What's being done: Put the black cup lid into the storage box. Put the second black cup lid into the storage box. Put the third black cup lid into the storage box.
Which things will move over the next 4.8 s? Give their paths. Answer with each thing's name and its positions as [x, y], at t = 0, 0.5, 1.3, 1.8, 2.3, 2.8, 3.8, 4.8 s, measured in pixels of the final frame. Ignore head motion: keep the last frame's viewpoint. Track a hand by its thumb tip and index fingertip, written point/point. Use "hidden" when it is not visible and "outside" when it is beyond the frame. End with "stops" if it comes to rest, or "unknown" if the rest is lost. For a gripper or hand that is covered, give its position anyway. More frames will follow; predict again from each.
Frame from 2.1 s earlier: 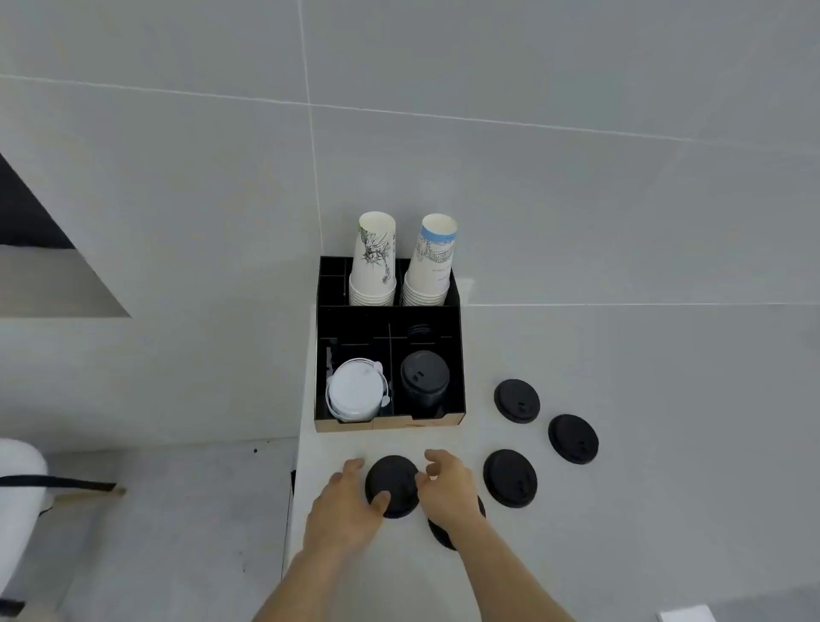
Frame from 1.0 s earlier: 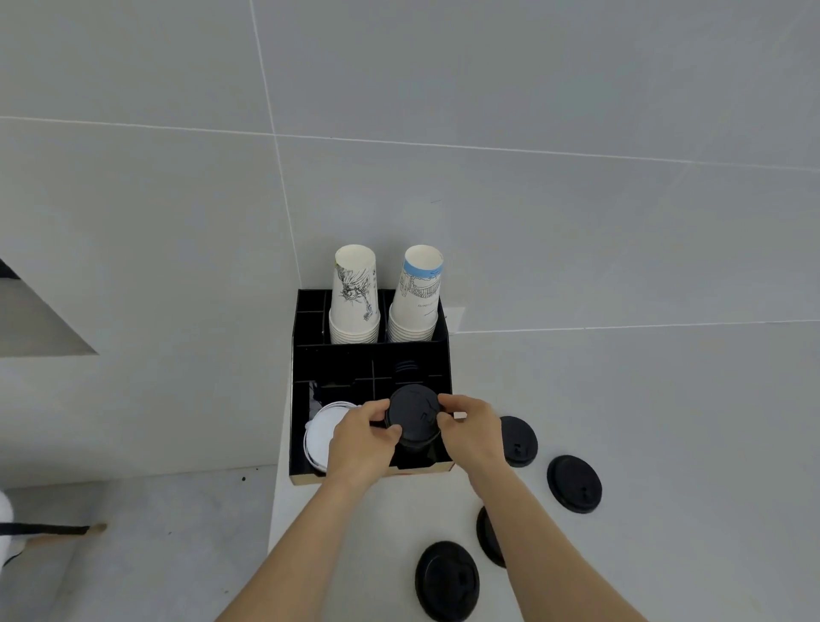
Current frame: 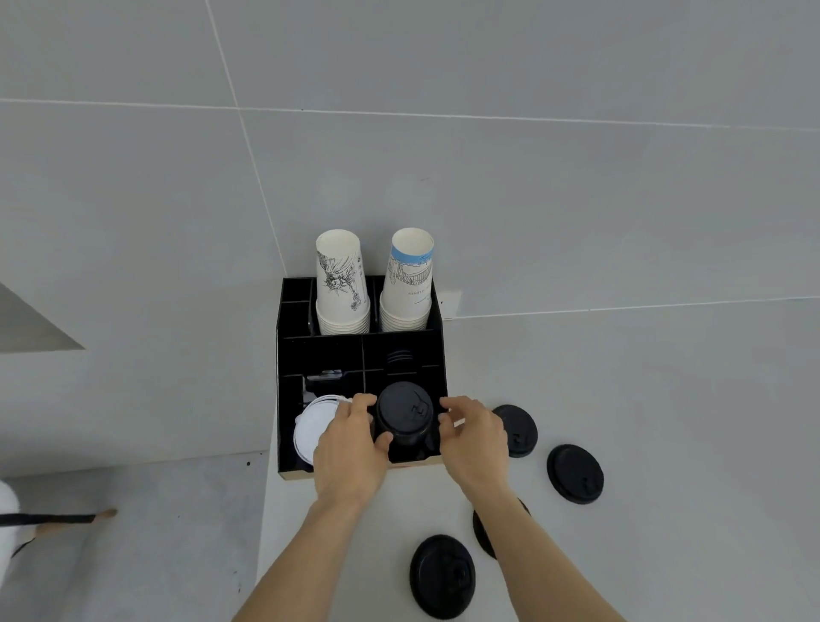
black cup lid: [442, 576] [442, 576] [420, 441] [403, 402] [405, 405] [406, 403] [406, 403] hidden
black cup lid: [493, 528] [493, 528] [493, 528] [493, 528] [493, 528] [493, 528] [485, 428] [406, 406]
left hand: [387, 430]/[372, 398] [414, 537]/[404, 514] [402, 440]/[395, 421] [390, 405]/[382, 384] [394, 412]/[385, 389] [430, 428]/[428, 413] [463, 429]/[462, 409] [400, 416]/[382, 390]
right hand: [447, 416]/[442, 399] [468, 549]/[473, 534] [445, 437]/[447, 421] [426, 401]/[426, 383] [432, 398]/[431, 381] [490, 438]/[490, 425] [511, 424]/[510, 418] [434, 401]/[430, 384]

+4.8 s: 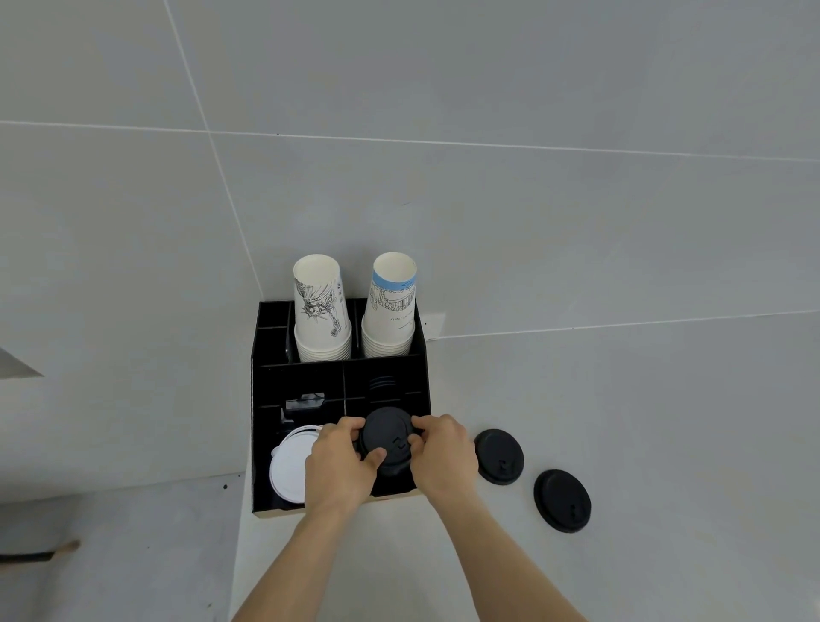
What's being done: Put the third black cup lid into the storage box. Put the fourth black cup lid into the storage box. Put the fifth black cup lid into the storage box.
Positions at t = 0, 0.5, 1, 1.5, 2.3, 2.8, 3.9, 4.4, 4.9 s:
black cup lid: [497, 457] [497, 457] [503, 455] [501, 456] [401, 410] [389, 435] [392, 441] stops
black cup lid: [562, 500] [562, 500] [562, 500] [562, 500] [562, 500] [562, 500] [562, 500] [559, 500] [543, 481]
left hand: [382, 448]/[364, 420] [378, 431]/[362, 407] [497, 442]/[484, 422] [501, 469]/[483, 436] [384, 411]/[379, 394] [375, 437]/[368, 424] [489, 433]/[487, 416] [571, 504]/[541, 468] [551, 491]/[530, 455]
right hand: [418, 431]/[413, 412] [438, 424]/[433, 416] [524, 454]/[523, 434] [525, 467]/[522, 440] [425, 403]/[426, 399] [408, 434]/[406, 427] [560, 454]/[562, 445] [591, 506]/[598, 483] [577, 490]/[575, 471]

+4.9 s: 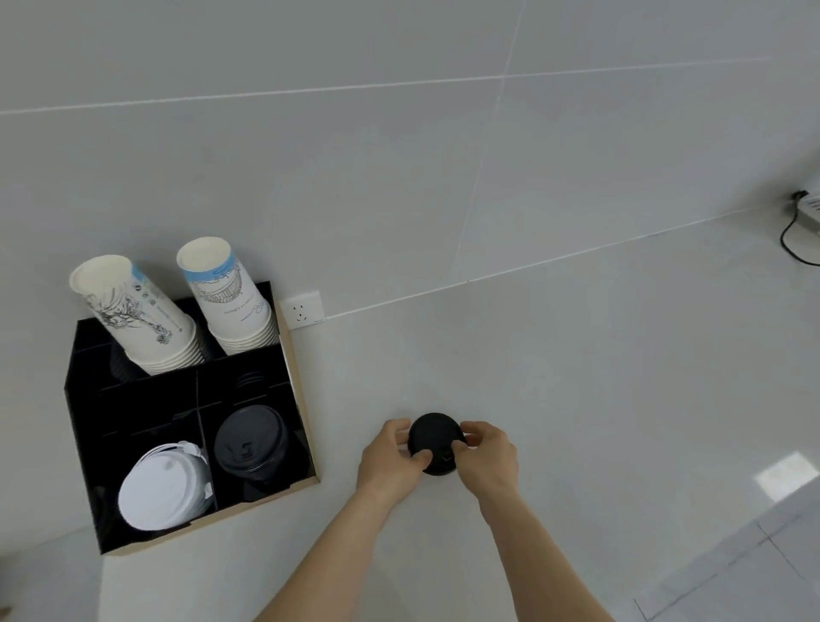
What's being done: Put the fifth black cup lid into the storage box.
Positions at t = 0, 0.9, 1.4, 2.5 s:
black cup lid: [436, 442] [251, 418] [257, 435] [250, 436]
left hand: [428, 454]/[411, 422] [224, 431]/[211, 408] [237, 448]/[218, 427] [228, 446]/[203, 421]
right hand: [459, 446]/[459, 427] [263, 409]/[265, 412] [270, 430]/[265, 427] [271, 415]/[276, 401]

